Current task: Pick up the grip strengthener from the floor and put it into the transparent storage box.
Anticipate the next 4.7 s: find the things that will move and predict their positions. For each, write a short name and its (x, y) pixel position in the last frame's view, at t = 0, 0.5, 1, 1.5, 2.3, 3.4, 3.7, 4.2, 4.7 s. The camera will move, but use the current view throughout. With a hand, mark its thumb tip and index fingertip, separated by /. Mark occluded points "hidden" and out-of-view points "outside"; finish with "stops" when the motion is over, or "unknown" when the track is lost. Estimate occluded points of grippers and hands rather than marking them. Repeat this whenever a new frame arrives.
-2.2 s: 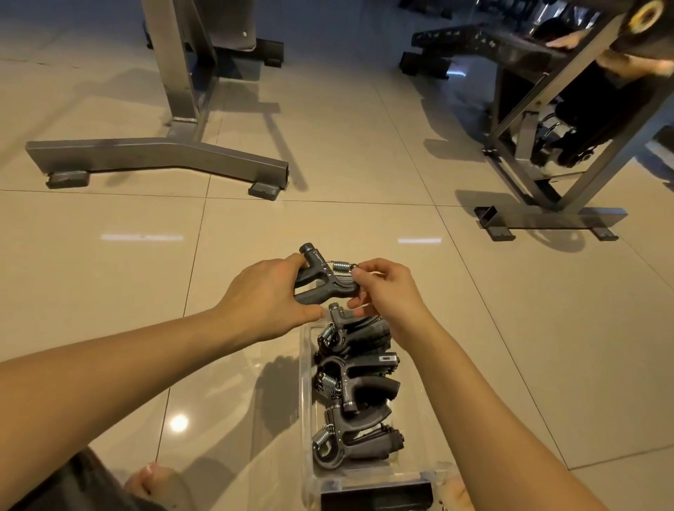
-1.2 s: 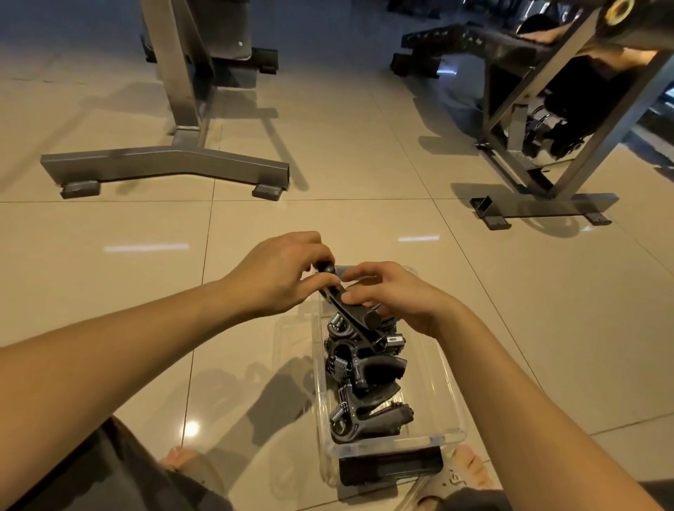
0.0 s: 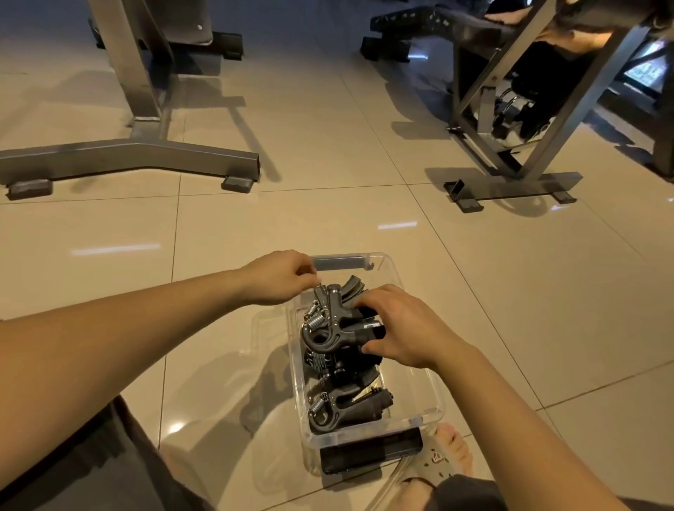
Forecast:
dark gray grip strengthener: (339, 325) (338, 399) (339, 402) (327, 408) stops
left hand: (322, 278)/(313, 281) (303, 366)/(287, 313) (303, 369)/(287, 318) (288, 365)/(274, 311) outside unknown
right hand: (358, 346)/(351, 301) (362, 408)/(347, 365) (360, 408)/(346, 368) (354, 380)/(354, 349) outside unknown

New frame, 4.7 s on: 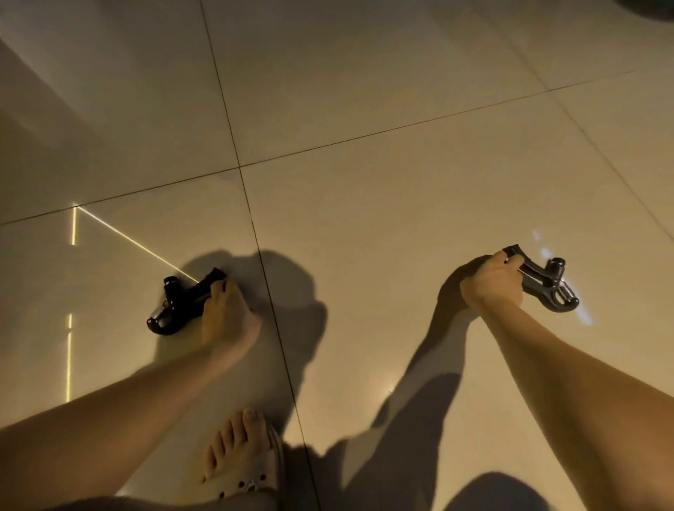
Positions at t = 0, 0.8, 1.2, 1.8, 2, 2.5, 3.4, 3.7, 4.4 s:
dark gray grip strengthener: (539, 280) (498, 273) (472, 297) (529, 374) (629, 471) hidden hidden hidden hidden
dark gray grip strengthener: (185, 302) (276, 267) (307, 289) (356, 356) (391, 491) hidden hidden hidden hidden
left hand: (252, 311)/(240, 292) (309, 276)/(259, 278) (321, 312)/(286, 289) (364, 367)/(339, 345) (403, 474)/(367, 420) unknown
right hand: (472, 284)/(500, 266) (477, 269)/(521, 287) (448, 306)/(492, 306) (505, 386)/(539, 382) (584, 468)/(627, 459) unknown

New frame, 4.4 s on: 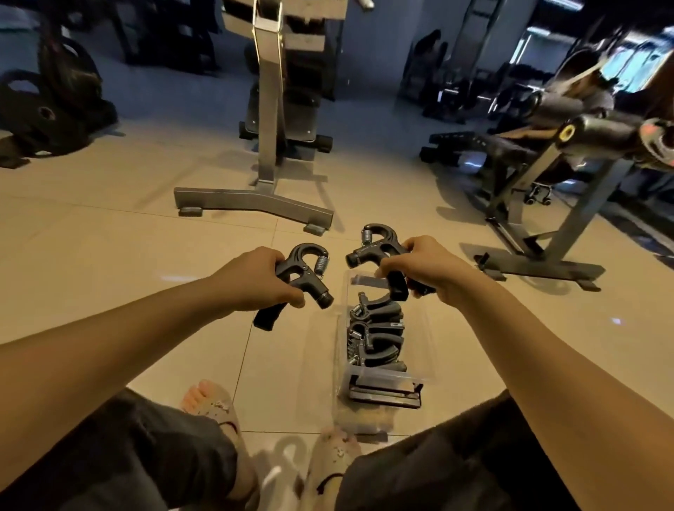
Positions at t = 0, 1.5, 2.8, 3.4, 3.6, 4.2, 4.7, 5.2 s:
dark gray grip strengthener: (383, 257) (377, 320) (369, 355) (375, 355) stops
dark gray grip strengthener: (296, 281) (335, 308) (336, 311) (350, 306) (358, 307) (387, 305) (376, 299) (372, 332)
left hand: (307, 300)/(293, 282) (340, 318)/(335, 311) (342, 321)/(337, 312) (361, 313)/(349, 305) (359, 305)/(354, 307) (371, 287)/(373, 274) (360, 284)/(357, 289) (352, 332)/(347, 297)
right hand: (375, 273)/(388, 265) (385, 338)/(380, 327) (385, 355)/(367, 347) (370, 308)/(363, 312) (373, 318)/(372, 311) (376, 288)/(370, 302) (377, 308)/(380, 294) (382, 331)/(377, 308)

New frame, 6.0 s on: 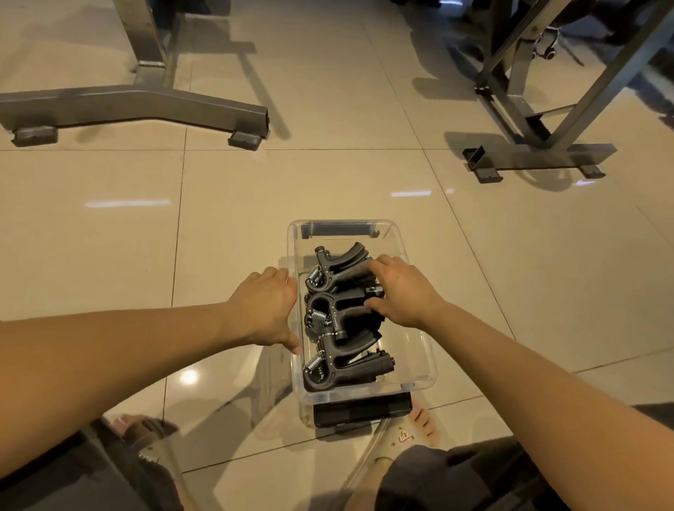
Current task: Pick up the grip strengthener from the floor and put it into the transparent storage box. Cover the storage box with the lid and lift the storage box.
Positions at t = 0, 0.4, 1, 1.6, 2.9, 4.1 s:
transparent storage box: (357, 319) (357, 319) (357, 319) (357, 319) (357, 319) (346, 329)
transparent lid with black handle: hidden hidden outside outside (390, 328) (356, 307)
left hand: (307, 350)/(290, 293) (418, 336)/(394, 300) (523, 447)/(518, 407) (492, 474)/(487, 427) (343, 274)/(321, 258) (301, 304)/(290, 250)
right hand: (363, 300)/(362, 265) (484, 321)/(494, 288) (586, 473)/(603, 490) outside (391, 293)/(393, 304) (371, 223)/(369, 209)

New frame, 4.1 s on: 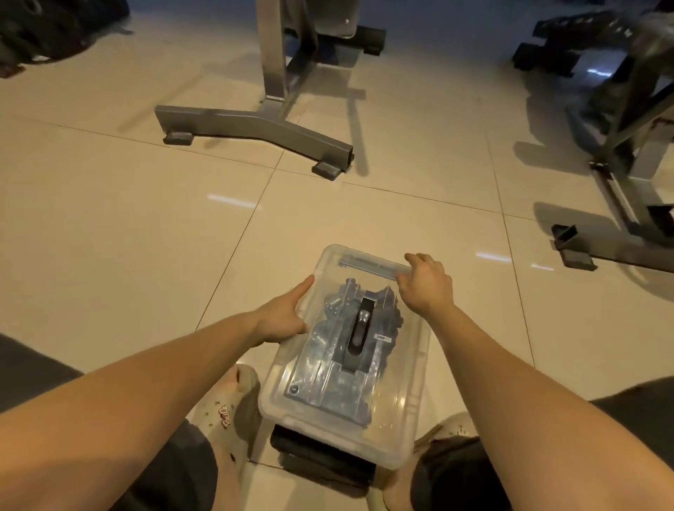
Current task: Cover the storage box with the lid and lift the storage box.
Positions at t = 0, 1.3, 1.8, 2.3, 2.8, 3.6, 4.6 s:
transparent storage box: (345, 369) (326, 335) (326, 337) (322, 329) (93, 358) outside outside
transparent lid with black handle: (351, 348) (326, 314) (327, 319) (322, 312) (33, 319) outside outside
left hand: (304, 327)/(314, 273) (256, 341)/(232, 345) (248, 345)/(238, 334) (247, 343)/(235, 325) outside unknown
right hand: (402, 272)/(407, 258) (398, 290)/(404, 284) (402, 298)/(405, 295) (389, 290)/(396, 285) (173, 237)/(170, 226) outside outside

